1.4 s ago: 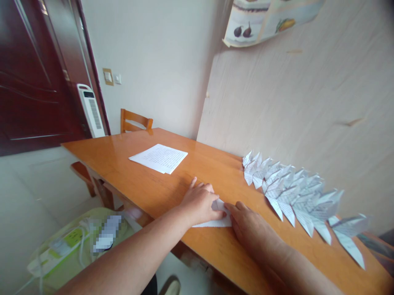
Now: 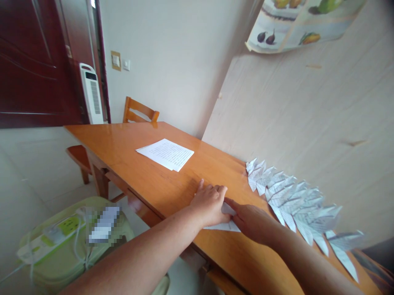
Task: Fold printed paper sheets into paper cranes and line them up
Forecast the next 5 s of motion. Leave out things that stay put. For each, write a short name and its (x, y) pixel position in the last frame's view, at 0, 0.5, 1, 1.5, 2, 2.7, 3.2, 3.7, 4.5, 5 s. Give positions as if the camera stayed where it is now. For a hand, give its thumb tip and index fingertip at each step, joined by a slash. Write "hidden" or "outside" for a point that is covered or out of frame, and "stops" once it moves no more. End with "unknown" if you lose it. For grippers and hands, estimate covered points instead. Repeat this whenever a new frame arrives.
left hand: (232, 219)/(227, 192) (233, 219)/(231, 190) (234, 219)/(228, 204) (234, 220)/(228, 206) (234, 220)/(227, 206) (233, 219)/(228, 206) (233, 219)/(227, 207) (231, 216)/(226, 195) (232, 218)/(229, 192) (233, 220)/(228, 203)
right hand: (237, 217)/(225, 204) (237, 218)/(223, 202) (239, 218)/(227, 209) (253, 227)/(237, 215) (267, 238)/(251, 226) (278, 251)/(260, 238) (248, 212)/(245, 215) (236, 212)/(226, 207) (234, 210)/(223, 201) (245, 218)/(231, 213)

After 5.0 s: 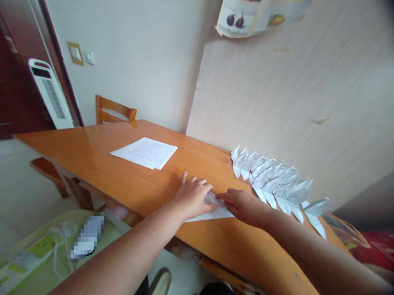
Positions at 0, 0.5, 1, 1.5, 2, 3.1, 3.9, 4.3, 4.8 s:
white folded paper sheet: (212, 208) (213, 209) (214, 208) (214, 208) (215, 207) (204, 206) (200, 197) (220, 181) (224, 183)
left hand: (218, 208)/(212, 194) (218, 209)/(212, 196) (218, 208)/(212, 196) (218, 208)/(212, 196) (217, 208)/(212, 196) (200, 175)/(201, 175) (188, 165)/(189, 167) (181, 159)/(183, 162) (214, 184)/(211, 181)
right hand: (229, 205)/(217, 202) (238, 211)/(226, 208) (247, 217)/(237, 216) (254, 222)/(245, 224) (256, 224)/(247, 227) (226, 194)/(220, 193) (220, 207)/(213, 202) (234, 186)/(233, 197) (237, 182)/(229, 186)

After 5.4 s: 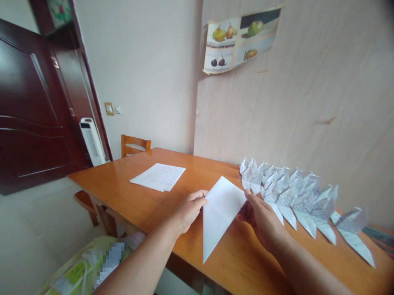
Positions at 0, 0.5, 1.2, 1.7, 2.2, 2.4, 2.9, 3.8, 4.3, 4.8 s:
white folded paper sheet: (220, 211) (222, 212) (226, 214) (229, 218) (222, 220) (222, 222) (222, 221) (211, 224) stops
left hand: (210, 203)/(216, 201) (204, 195)/(204, 190) (212, 218)/(218, 214) (216, 220)/(224, 215) (213, 209)/(218, 209) (214, 210)/(217, 211) (209, 208)/(212, 208) (213, 214)/(213, 209) stops
right hand: (245, 193)/(237, 200) (241, 202)/(238, 199) (240, 203)/(243, 193) (240, 207)/(238, 203) (237, 209)/(232, 203) (235, 212)/(232, 206) (238, 207)/(234, 205) (231, 230)/(221, 229) (232, 233)/(222, 233) (232, 234)/(222, 234)

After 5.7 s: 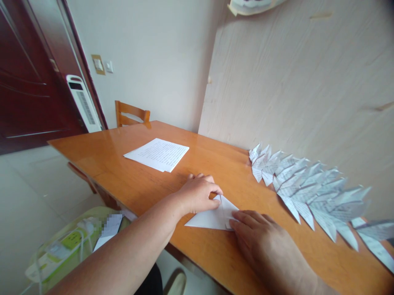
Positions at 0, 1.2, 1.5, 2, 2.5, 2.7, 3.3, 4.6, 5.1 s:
white folded paper sheet: (217, 216) (217, 215) (216, 214) (215, 215) (215, 215) (215, 214) (217, 215) (228, 217) (224, 215)
left hand: (220, 203)/(223, 197) (224, 201)/(221, 190) (221, 198)/(219, 189) (221, 193)/(218, 188) (218, 190)/(218, 188) (215, 186)/(217, 188) (222, 202)/(222, 201) (228, 219)/(223, 199) (229, 218)/(223, 202)
right hand: (242, 231)/(231, 231) (233, 235)/(227, 232) (232, 234)/(227, 228) (231, 235)/(226, 229) (231, 234)/(227, 230) (231, 235)/(226, 231) (232, 235)/(226, 232) (245, 203)/(238, 208) (231, 207)/(226, 209)

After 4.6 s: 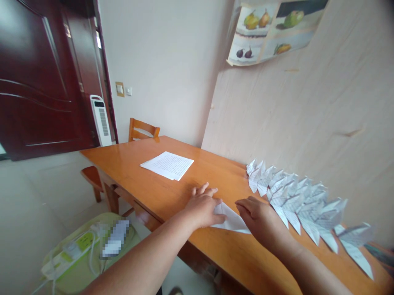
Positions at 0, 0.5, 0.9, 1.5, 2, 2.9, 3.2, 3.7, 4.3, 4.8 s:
left hand: (227, 221)/(223, 205) (229, 219)/(223, 207) (229, 219)/(221, 204) (228, 218)/(226, 190) (228, 219)/(226, 192) (227, 219)/(226, 200) stops
right hand: (241, 206)/(236, 211) (230, 211)/(226, 213) (231, 214)/(224, 211) (229, 214)/(221, 207) (230, 213)/(221, 207) (241, 218)/(230, 215) (245, 222)/(235, 220) (253, 229)/(244, 228) (261, 237)/(252, 238) (267, 244)/(259, 245)

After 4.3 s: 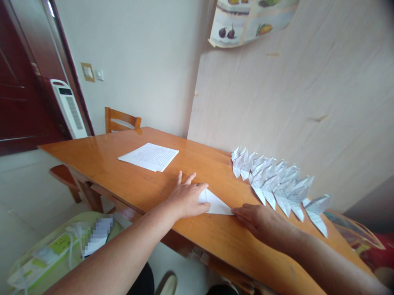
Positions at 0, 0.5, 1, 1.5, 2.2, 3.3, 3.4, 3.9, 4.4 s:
right hand: (240, 217)/(233, 219) (246, 222)/(239, 225) (247, 218)/(241, 221) (231, 211)/(228, 215) (216, 199)/(212, 203) (226, 204)/(216, 204) (229, 206)/(218, 206) (242, 217)/(232, 219) (249, 227)/(238, 225)

